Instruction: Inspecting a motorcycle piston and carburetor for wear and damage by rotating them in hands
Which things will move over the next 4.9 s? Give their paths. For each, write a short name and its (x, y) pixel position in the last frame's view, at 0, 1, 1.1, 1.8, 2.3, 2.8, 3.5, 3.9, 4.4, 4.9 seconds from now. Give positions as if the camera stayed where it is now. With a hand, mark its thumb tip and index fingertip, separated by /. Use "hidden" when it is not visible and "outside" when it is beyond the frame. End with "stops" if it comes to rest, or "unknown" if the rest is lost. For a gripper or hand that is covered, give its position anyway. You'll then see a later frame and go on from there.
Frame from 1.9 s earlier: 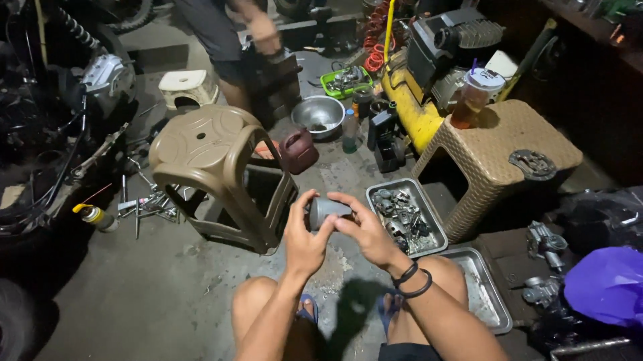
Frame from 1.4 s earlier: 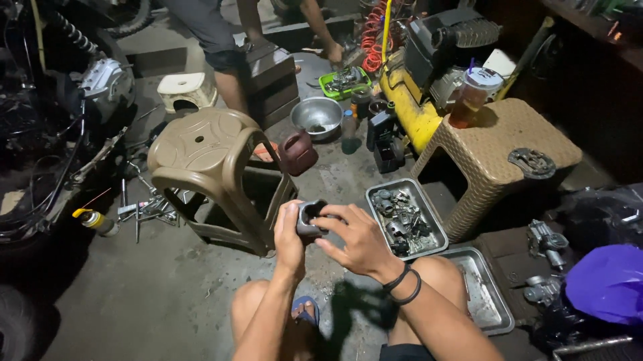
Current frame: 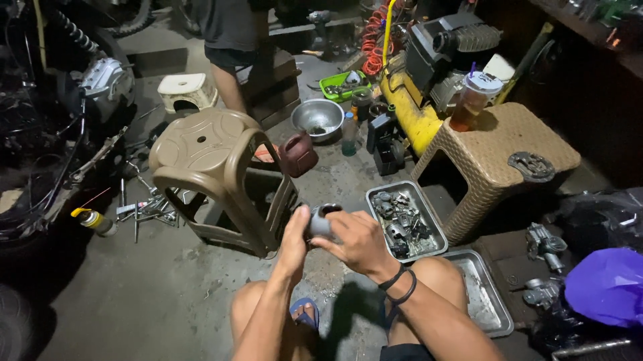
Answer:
grey metal piston: (323, 222) (328, 211) (328, 212) (328, 213) (310, 203) (330, 210) (255, 197) (190, 154) (198, 145) (198, 145)
left hand: (304, 209)/(313, 209) (313, 207)/(327, 210) (310, 207)/(323, 211) (313, 208)/(324, 214) (297, 209)/(300, 206) (322, 213)/(314, 205) (256, 203)/(237, 184) (201, 155)/(175, 141) (255, 151)/(228, 144) (336, 230)/(325, 216)
right hand: (313, 237)/(330, 231) (326, 226)/(333, 220) (324, 227)/(335, 224) (328, 228)/(336, 223) (381, 189)/(377, 186) (352, 203)/(349, 201) (343, 180)/(357, 193) (349, 203)/(347, 198) (394, 207)/(391, 203) (391, 190)/(388, 178)

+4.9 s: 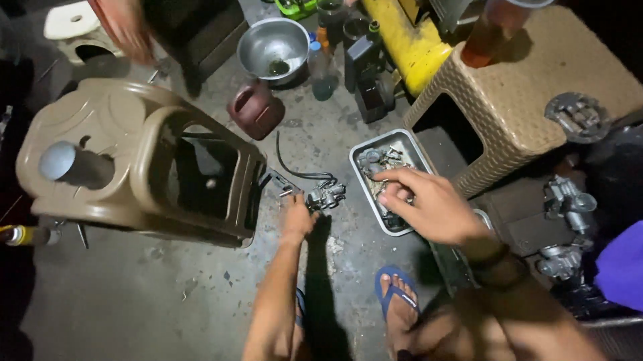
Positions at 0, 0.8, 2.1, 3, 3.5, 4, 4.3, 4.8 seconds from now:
silver carburetor: (325, 196) (330, 192) (367, 231) (381, 206) (366, 210) (365, 219) (367, 228) (293, 251)
black rubber hose: (291, 170) (291, 170) (307, 207) (330, 196) (322, 198) (335, 308) (321, 309) (286, 339)
left hand: (317, 214)/(302, 196) (336, 206)/(316, 193) (379, 323)/(316, 230) (375, 255)/(367, 206) (382, 265)/(353, 204) (368, 259)/(332, 219) (354, 262)/(336, 231) (297, 285)/(261, 264)
right hand: (384, 200)/(377, 178) (396, 218)/(386, 193) (392, 247)/(387, 206) (421, 224)/(410, 172) (397, 236)/(399, 182) (426, 210)/(418, 188) (407, 226)/(407, 210) (316, 257)/(320, 276)

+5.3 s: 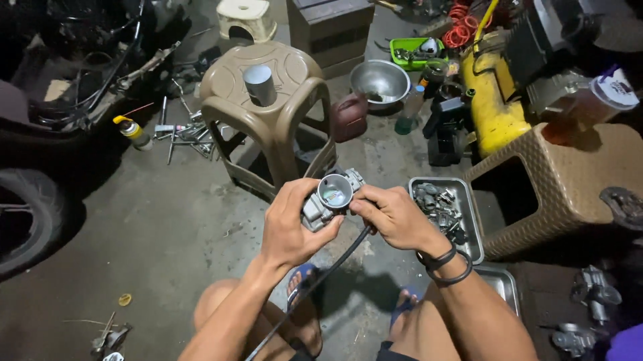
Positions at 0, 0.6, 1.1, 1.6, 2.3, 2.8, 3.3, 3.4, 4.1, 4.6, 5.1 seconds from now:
silver carburetor: (332, 197) (348, 200) (315, 180) (306, 168) (341, 198) (313, 174) (252, 147) (239, 147) (262, 143) (262, 144) (272, 143)
black rubber hose: (321, 278) (355, 273) (407, 235) (402, 197) (426, 174) (435, 124) (288, 77) (275, 71) (309, 78) (308, 78) (361, 158)
left hand: (341, 216)/(319, 182) (360, 218)/(339, 185) (313, 191)/(294, 168) (301, 182)/(284, 164) (351, 236)/(318, 197) (291, 174)/(294, 177) (224, 148)/(236, 147) (212, 151)/(224, 151) (235, 142)/(250, 146) (235, 142)/(250, 146) (253, 146)/(264, 153)
right hand: (352, 198)/(355, 213) (377, 200)/(371, 207) (522, 162)/(523, 174) (467, 165)/(465, 168) (479, 157)/(474, 168) (473, 143)/(473, 130) (309, 100)/(303, 85) (291, 104)/(285, 92) (293, 102)/(311, 78) (288, 95)/(301, 87) (342, 90)/(343, 87)

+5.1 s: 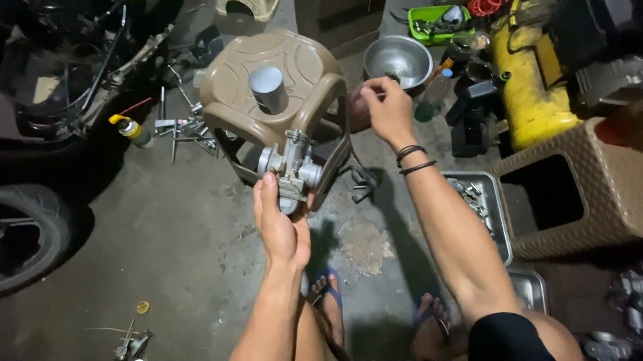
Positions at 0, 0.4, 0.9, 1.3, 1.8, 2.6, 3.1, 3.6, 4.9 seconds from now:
silver carburetor: (289, 170) (337, 171) (461, 201) (504, 202) (520, 209) (492, 212) (463, 239) (477, 271) (553, 207)
left hand: (267, 175)/(280, 182) (301, 170)/(320, 172) (417, 207)/(433, 178) (465, 208)/(475, 178) (483, 213)/(497, 192) (445, 194)/(473, 179) (427, 197)/(490, 189) (454, 242)/(516, 194) (476, 205)/(478, 187)
right hand: (364, 90)/(365, 86) (413, 125)/(411, 119) (498, 220)/(512, 192) (543, 223)/(556, 205) (566, 220)/(572, 201) (518, 244)/(536, 234) (518, 277)/(537, 240) (495, 309)/(527, 245) (559, 240)/(596, 209)

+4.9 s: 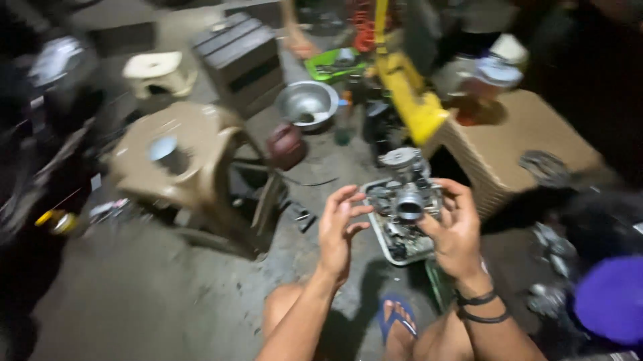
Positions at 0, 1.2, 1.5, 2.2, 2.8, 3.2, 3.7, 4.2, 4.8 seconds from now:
silver carburetor: (408, 188) (213, 205) (220, 213) (207, 246) (201, 267) (195, 273) (190, 272) (192, 268) (192, 276)
left hand: (344, 204)/(352, 188) (161, 294)/(166, 305) (177, 282)/(172, 276) (197, 279)/(183, 246) (184, 285)/(200, 249) (161, 290)/(198, 249) (138, 315)/(170, 258) (172, 288)/(185, 257) (141, 289)/(192, 247)
right hand: (417, 212)/(439, 180) (227, 225)/(238, 199) (231, 234)/(245, 201) (225, 268)/(238, 222) (221, 306)/(224, 265) (221, 314)/(216, 279) (218, 296)/(215, 253) (215, 299)/(214, 255) (224, 284)/(221, 256)

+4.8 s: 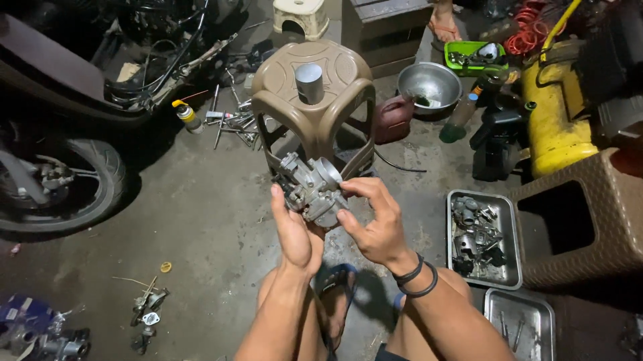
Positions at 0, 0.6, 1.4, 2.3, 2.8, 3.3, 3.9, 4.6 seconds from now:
silver carburetor: (312, 190) (315, 191) (317, 185) (327, 192) (326, 191) (328, 191) (326, 215) (409, 218)
left hand: (273, 181)/(314, 167) (279, 183)/(313, 167) (309, 195)/(299, 177) (335, 212)/(303, 182) (331, 214)/(302, 184) (329, 211)/(302, 182) (289, 215)/(333, 184) (367, 191)/(426, 192)
right hand: (338, 208)/(344, 183) (344, 209)/(348, 189) (325, 221)/(333, 200) (344, 224)/(359, 200) (335, 250)/(344, 226) (349, 227)/(355, 207) (393, 222)/(412, 191) (407, 271)/(458, 216)

